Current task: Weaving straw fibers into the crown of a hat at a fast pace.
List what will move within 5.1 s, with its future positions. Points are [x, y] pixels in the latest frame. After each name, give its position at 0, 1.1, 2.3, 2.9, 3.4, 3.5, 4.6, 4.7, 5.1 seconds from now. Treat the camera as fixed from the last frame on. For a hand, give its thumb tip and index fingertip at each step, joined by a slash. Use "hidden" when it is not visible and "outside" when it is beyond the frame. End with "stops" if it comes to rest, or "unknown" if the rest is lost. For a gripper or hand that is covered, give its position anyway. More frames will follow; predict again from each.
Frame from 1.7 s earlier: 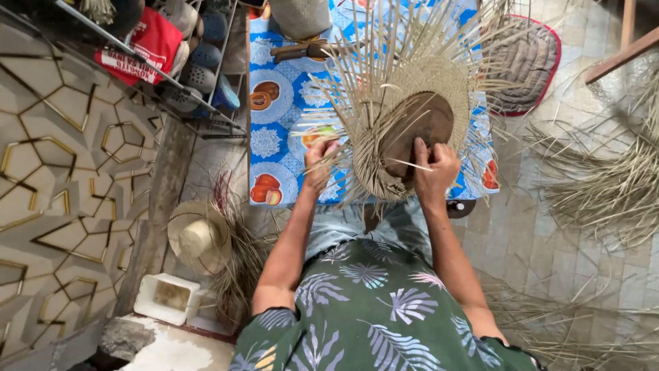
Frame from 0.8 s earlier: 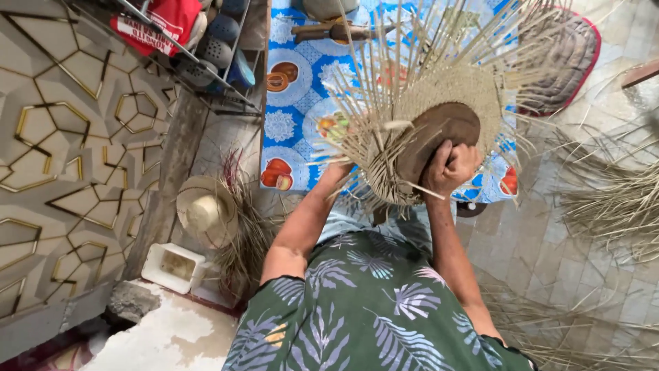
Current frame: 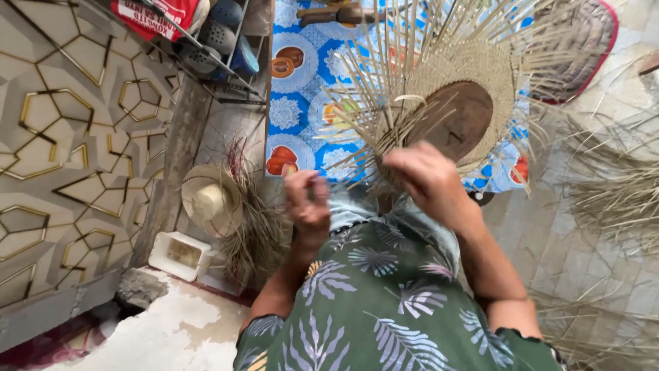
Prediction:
left hand: [321, 176]/[318, 170] [375, 145]/[374, 146] [376, 140]/[376, 142] [377, 141]/[376, 140] [380, 142]/[378, 143] [377, 141]/[377, 143] [380, 142]/[377, 142] [377, 141]/[374, 142] [374, 140]/[373, 143]
right hand: [396, 167]/[383, 162] [390, 131]/[399, 129] [404, 148]/[394, 139] [386, 128]/[383, 138] [376, 134]/[382, 137] [375, 135]/[380, 134] [384, 135]/[394, 131] [384, 136]/[393, 132] [380, 133]/[388, 131]

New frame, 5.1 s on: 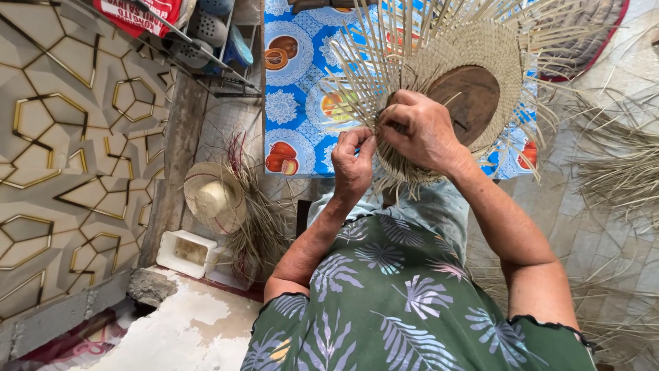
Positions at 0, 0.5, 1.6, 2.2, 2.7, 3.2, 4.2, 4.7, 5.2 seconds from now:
right hand: [378, 129]/[387, 127] [387, 125]/[389, 120] [387, 124]/[391, 119] [388, 124]/[393, 119] [386, 144]/[381, 143] [374, 139]/[379, 134] [372, 130]/[379, 128] [377, 126]/[377, 126] [371, 125]/[375, 125]

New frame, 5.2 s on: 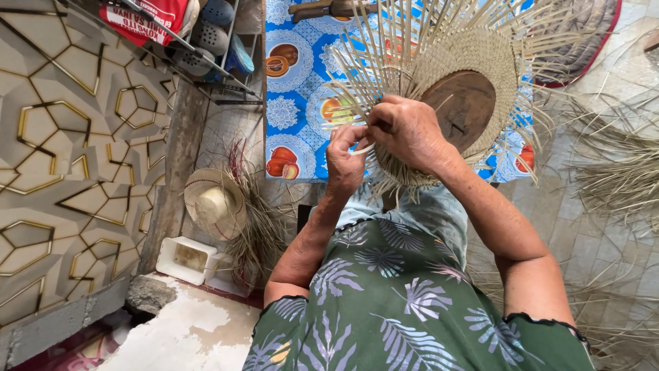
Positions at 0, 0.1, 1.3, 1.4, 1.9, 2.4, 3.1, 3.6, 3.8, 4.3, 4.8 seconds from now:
right hand: [369, 128]/[374, 128] [372, 128]/[378, 124] [379, 131]/[388, 127] [380, 130]/[390, 126] [379, 131]/[388, 126] [380, 130]/[390, 126] [386, 125]/[391, 125] [381, 119]/[403, 102] [388, 115]/[409, 72] [380, 146]/[380, 142] [384, 124]/[377, 133]

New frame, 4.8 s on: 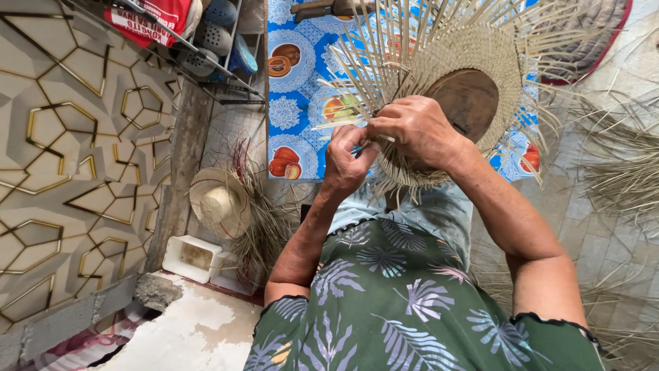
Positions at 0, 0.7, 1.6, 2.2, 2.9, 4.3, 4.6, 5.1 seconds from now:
left hand: [375, 143]/[373, 142] [372, 138]/[367, 130] [371, 130]/[367, 131] [372, 131]/[372, 131] [371, 135]/[368, 129] [371, 132]/[371, 130] stops
right hand: [385, 124]/[377, 133] [380, 119]/[384, 118] [381, 121]/[391, 121] [382, 121]/[389, 118] [370, 121]/[376, 116] [382, 119]/[388, 113] stops

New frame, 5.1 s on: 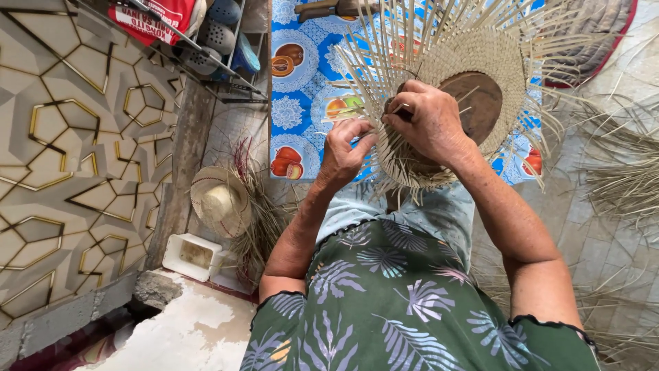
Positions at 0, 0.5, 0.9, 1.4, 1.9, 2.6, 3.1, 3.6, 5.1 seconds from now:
left hand: [379, 136]/[374, 136] [376, 137]/[370, 143] [382, 137]/[377, 138] [382, 138]/[376, 138] [379, 131]/[376, 130] [375, 124]/[380, 122] [377, 126]/[371, 116] [381, 128]/[382, 126] [378, 128]/[374, 131]
right hand: [387, 119]/[393, 113] [397, 87]/[399, 98] [382, 134]/[388, 128] [371, 128]/[393, 124] [384, 124]/[390, 120] [380, 118]/[384, 118] [369, 121]/[377, 118] [387, 118]/[393, 115] [419, 77]/[432, 80]

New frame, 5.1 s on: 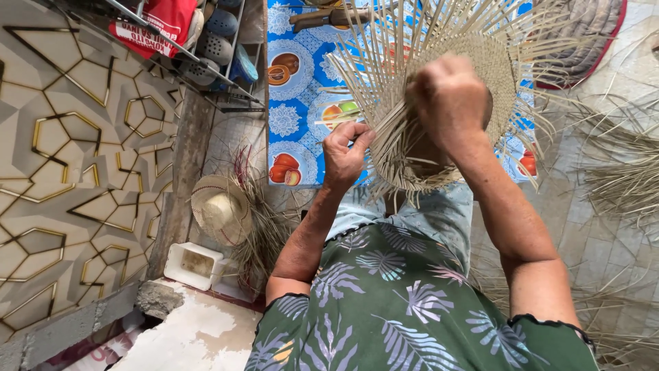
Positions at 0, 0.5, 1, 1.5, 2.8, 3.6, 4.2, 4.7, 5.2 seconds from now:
left hand: [372, 133]/[369, 136] [375, 131]/[371, 125] [371, 127]/[369, 124] [371, 124]/[374, 123] [372, 129]/[370, 128] [355, 128]/[354, 124] [368, 120]/[373, 126] [376, 131]/[369, 128] [372, 127]/[363, 133]
right hand: [411, 82]/[423, 84] [378, 119]/[374, 118] [383, 114]/[378, 117] [368, 125]/[371, 120] [378, 118]/[389, 117] [380, 117]/[388, 115] [382, 119]/[391, 115] [381, 116]/[389, 116] [414, 82]/[423, 79]

